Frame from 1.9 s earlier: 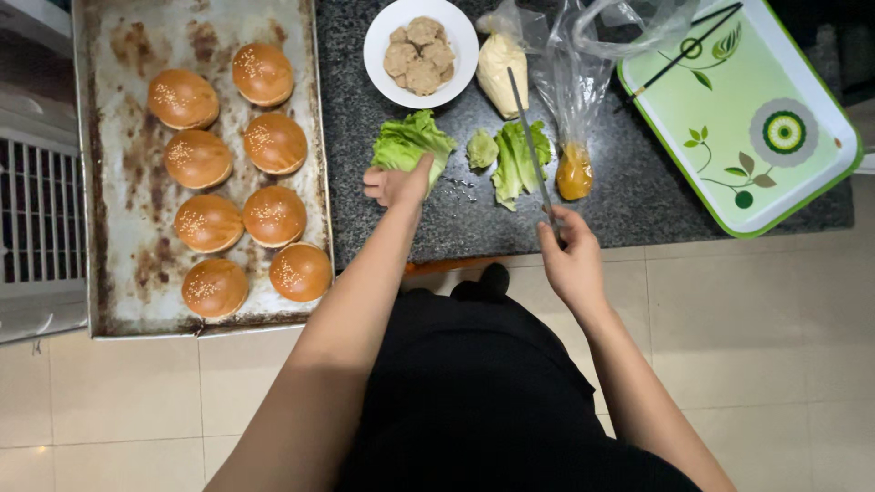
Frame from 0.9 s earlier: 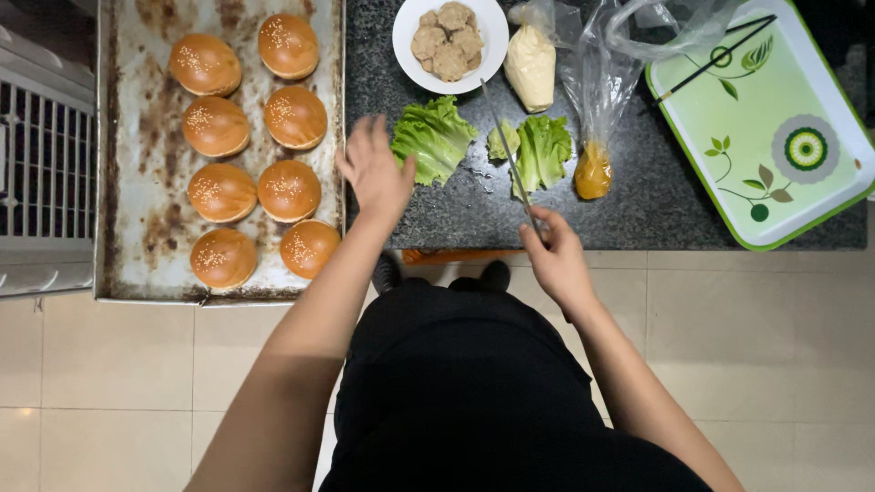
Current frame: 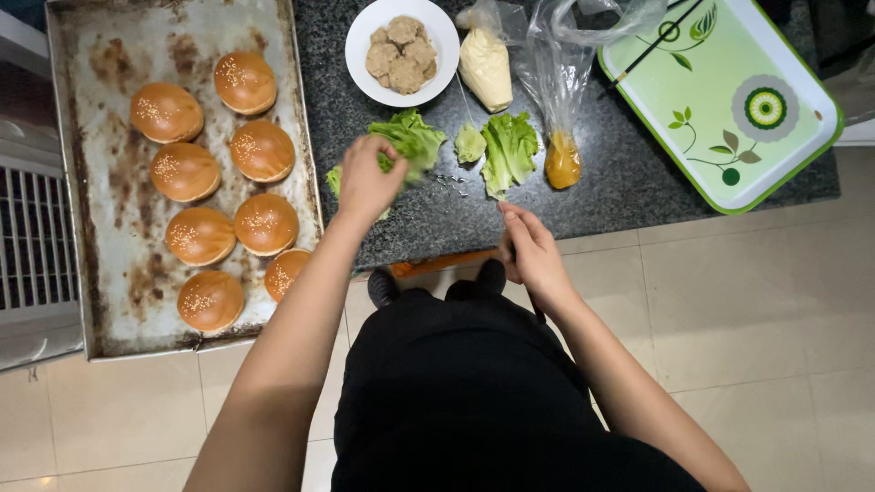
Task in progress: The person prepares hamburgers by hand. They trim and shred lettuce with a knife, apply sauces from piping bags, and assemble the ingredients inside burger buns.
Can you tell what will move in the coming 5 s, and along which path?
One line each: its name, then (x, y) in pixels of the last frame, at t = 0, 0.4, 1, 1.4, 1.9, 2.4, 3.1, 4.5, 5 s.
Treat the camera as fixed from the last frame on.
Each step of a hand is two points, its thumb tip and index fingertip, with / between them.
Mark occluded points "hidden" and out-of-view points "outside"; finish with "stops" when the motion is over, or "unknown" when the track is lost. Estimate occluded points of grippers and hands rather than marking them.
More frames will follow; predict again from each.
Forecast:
long knife with black handle: (495, 189) (473, 172) (437, 167) (440, 161) (449, 189) (529, 183) (566, 188) (487, 173) (487, 166)
broad green lettuce leaf: (409, 145) (434, 171) (419, 194) (418, 196) (396, 196) (467, 182) (514, 150) stops
large ruffled lettuce leaf: hidden (396, 138) (396, 138) (396, 138) (396, 138) (396, 138) (414, 136) (436, 147) (442, 154)
lettuce stem scrap: hidden hidden hidden hidden (462, 173) (455, 212) stops
left hand: (400, 160)/(391, 160) (394, 166)/(416, 157) (420, 177)/(405, 165) (428, 181)/(416, 175) (401, 185)/(388, 175) (469, 185)/(447, 163) (387, 137)/(383, 121) (402, 150)/(401, 155) (382, 143)/(416, 152)
right hand: (510, 215)/(495, 208) (488, 189)/(472, 216) (458, 198)/(446, 194) (457, 201)/(453, 181) (453, 194)/(456, 204) (531, 197)/(518, 201) (570, 211)/(548, 209) (502, 199)/(478, 196) (500, 186)/(489, 218)

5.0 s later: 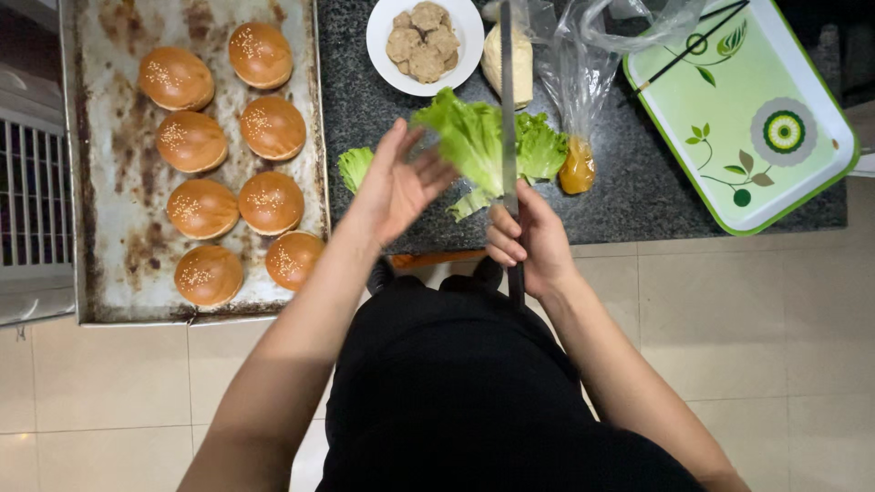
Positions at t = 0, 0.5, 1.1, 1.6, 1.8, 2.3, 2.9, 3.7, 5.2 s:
long knife with black handle: (510, 157) (475, 165) (449, 178) (447, 179) (449, 179) (460, 182) (442, 174) (464, 178) (453, 166)
large ruffled lettuce leaf: (472, 139) (438, 140) (439, 140) (440, 144) (440, 145) (447, 153) (446, 158) (462, 169) (458, 186)
left hand: (405, 126)/(437, 138) (443, 167)/(439, 160) (441, 167)/(436, 161) (442, 168)/(437, 161) (442, 171)/(438, 166) (451, 183)/(453, 180) (439, 170)/(450, 166) (459, 185)/(468, 181) (449, 187)/(457, 181)
right hand: (522, 179)/(508, 210) (492, 199)/(471, 199) (471, 219)/(463, 193) (470, 220)/(461, 193) (473, 221)/(465, 194) (478, 218)/(469, 215) (472, 220)/(469, 232) (483, 213)/(473, 232) (492, 229)/(481, 187)

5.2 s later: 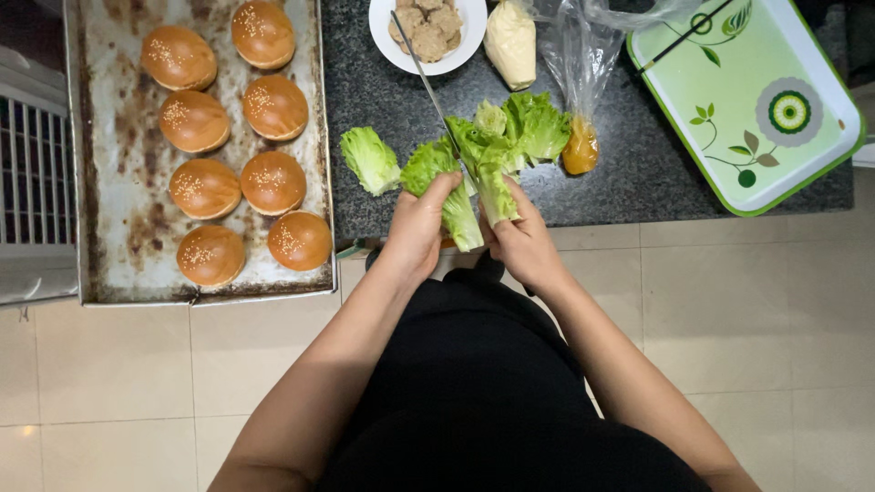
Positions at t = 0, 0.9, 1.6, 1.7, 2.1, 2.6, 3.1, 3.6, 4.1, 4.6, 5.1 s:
long knife with black handle: (458, 153) (504, 186) (664, 176) (660, 175) (644, 157) (634, 134) (606, 122) stops
small pale lettuce leaf: (369, 160) (369, 160) (369, 160) (369, 160) (369, 160) (369, 160) (387, 141) (438, 146) (384, 170) (396, 176) (398, 172)
small ribbed lettuce leaf: hidden hidden hidden hidden hidden hidden hidden (409, 143) (423, 123) (414, 116) (414, 116)
large ruffled lettuce leaf: (462, 175) (466, 189) (545, 123) (545, 121) (533, 122) stops
left hand: (454, 175)/(461, 170) (491, 193)/(490, 181) (552, 135)/(540, 109) (545, 131)/(521, 96) (441, 194)/(438, 181) (402, 216)/(393, 207) (398, 158)/(347, 137) (421, 161)/(402, 136) (379, 175)/(368, 163) (390, 172)/(388, 165) (389, 173)/(386, 160)
right hand: (496, 218)/(485, 176) (512, 222)/(529, 175) (643, 214)/(664, 197) (640, 215)/(658, 199) (639, 199)/(655, 176) (575, 180)/(590, 149) (420, 207)/(420, 182) (427, 173)/(441, 141) (461, 143)/(470, 123) (434, 147)/(448, 125) (400, 174)/(404, 170)

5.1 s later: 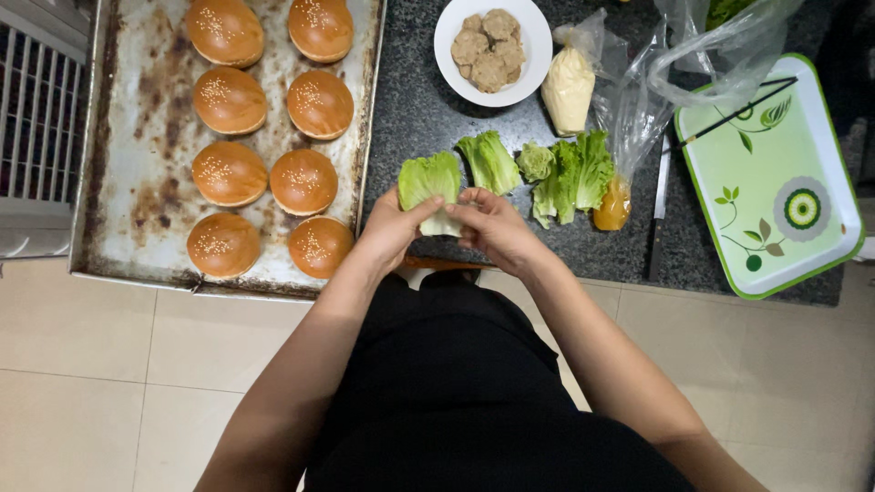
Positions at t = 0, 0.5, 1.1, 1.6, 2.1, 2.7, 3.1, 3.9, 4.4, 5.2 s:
piping bag of yellow sauce: (618, 186) (618, 186) (618, 186) (618, 186) (618, 186) (618, 186) (618, 186) (618, 186) (618, 186) (625, 212)
small pale lettuce leaf: (431, 189) (424, 192) (431, 187) (433, 184) (428, 180) (426, 170) (430, 170) (439, 169) (447, 187) (420, 178)
left hand: (438, 199)/(434, 183) (437, 209)/(438, 195) (434, 203)/(444, 190) (424, 191)/(444, 185) (416, 185)/(439, 179) (426, 188)/(445, 176) (435, 194)/(446, 179) (435, 190)/(438, 190) (435, 191)/(441, 194) (487, 204)/(472, 166)
right hand: (452, 205)/(454, 200) (455, 208)/(460, 182) (454, 237)/(450, 208) (460, 227)/(451, 209) (447, 220)/(448, 207) (446, 206)/(448, 198) (446, 200)/(450, 199) (461, 188)/(458, 193) (481, 211)/(479, 212) (626, 210)/(619, 207)

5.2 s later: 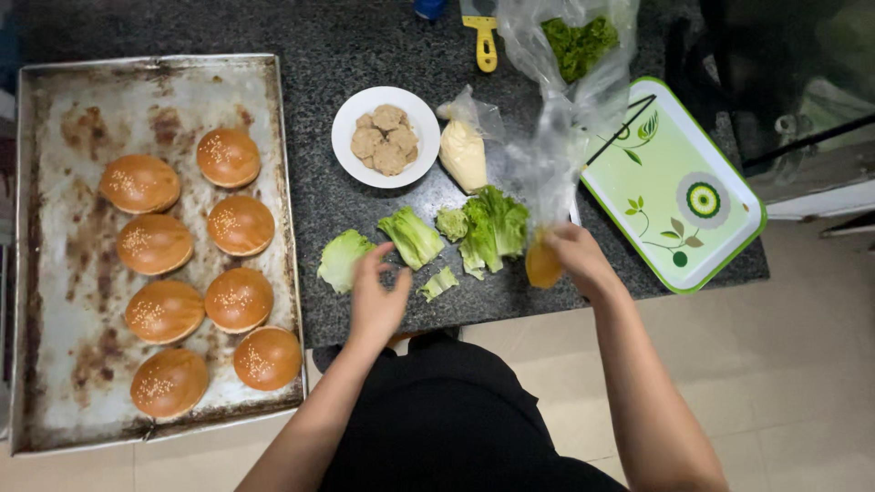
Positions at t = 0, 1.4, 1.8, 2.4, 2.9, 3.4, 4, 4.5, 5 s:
piping bag of yellow sauce: (547, 239) (411, 249) (402, 269) (386, 288) (356, 307) (367, 312) (383, 298) (418, 285) (569, 199)
sesame burger bun: (268, 358) (268, 358) (277, 380) (261, 385) (285, 360) (295, 346) (301, 340) (312, 328) (352, 308)
left hand: (409, 274)/(387, 244) (296, 367)/(212, 391) (319, 368)/(232, 396) (295, 402)/(220, 372) (312, 402)/(255, 333) (310, 383)/(270, 322) (315, 376)/(268, 316) (324, 364)/(283, 305) (359, 337)/(327, 285)
right hand: (542, 239)/(537, 238) (411, 201)/(401, 232) (399, 218)/(398, 258) (378, 238)/(386, 279) (349, 240)/(367, 295) (357, 250)/(375, 310) (382, 231)/(395, 293) (415, 223)/(430, 279) (558, 193)/(562, 187)

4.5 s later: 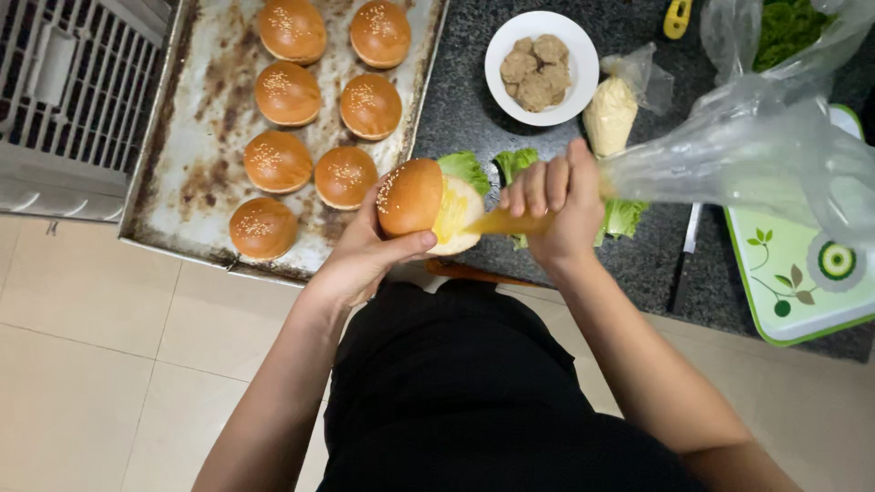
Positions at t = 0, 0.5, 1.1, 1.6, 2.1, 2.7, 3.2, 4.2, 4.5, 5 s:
piping bag of yellow sauce: (554, 202) (700, 202) (683, 215) stops
sesame burger bun: (427, 204) (465, 204) (419, 198) (367, 209) (371, 205) (372, 207) (370, 197) (354, 203) stops
small pale lettuce leaf: (466, 171) (466, 171) (466, 171) (451, 166) (450, 169) (451, 186) (421, 178) (400, 192) (401, 192) (388, 187)
left hand: (432, 238)/(404, 173) (466, 231)/(447, 175) (416, 214)/(404, 180) (365, 225)/(349, 191) (367, 221)/(352, 190) (366, 222)/(356, 191) (386, 231)/(347, 176) (373, 241)/(345, 188) (377, 241)/(345, 188) (381, 243)/(341, 182)
right hand: (581, 139)/(566, 202) (693, 191)/(697, 188) (521, 200)/(525, 192) (427, 189)/(459, 167) (446, 180)/(466, 148) (444, 191)/(461, 176) (414, 181)/(422, 171) (394, 197)/(416, 179) (394, 196)/(427, 167) (403, 220)/(386, 202)

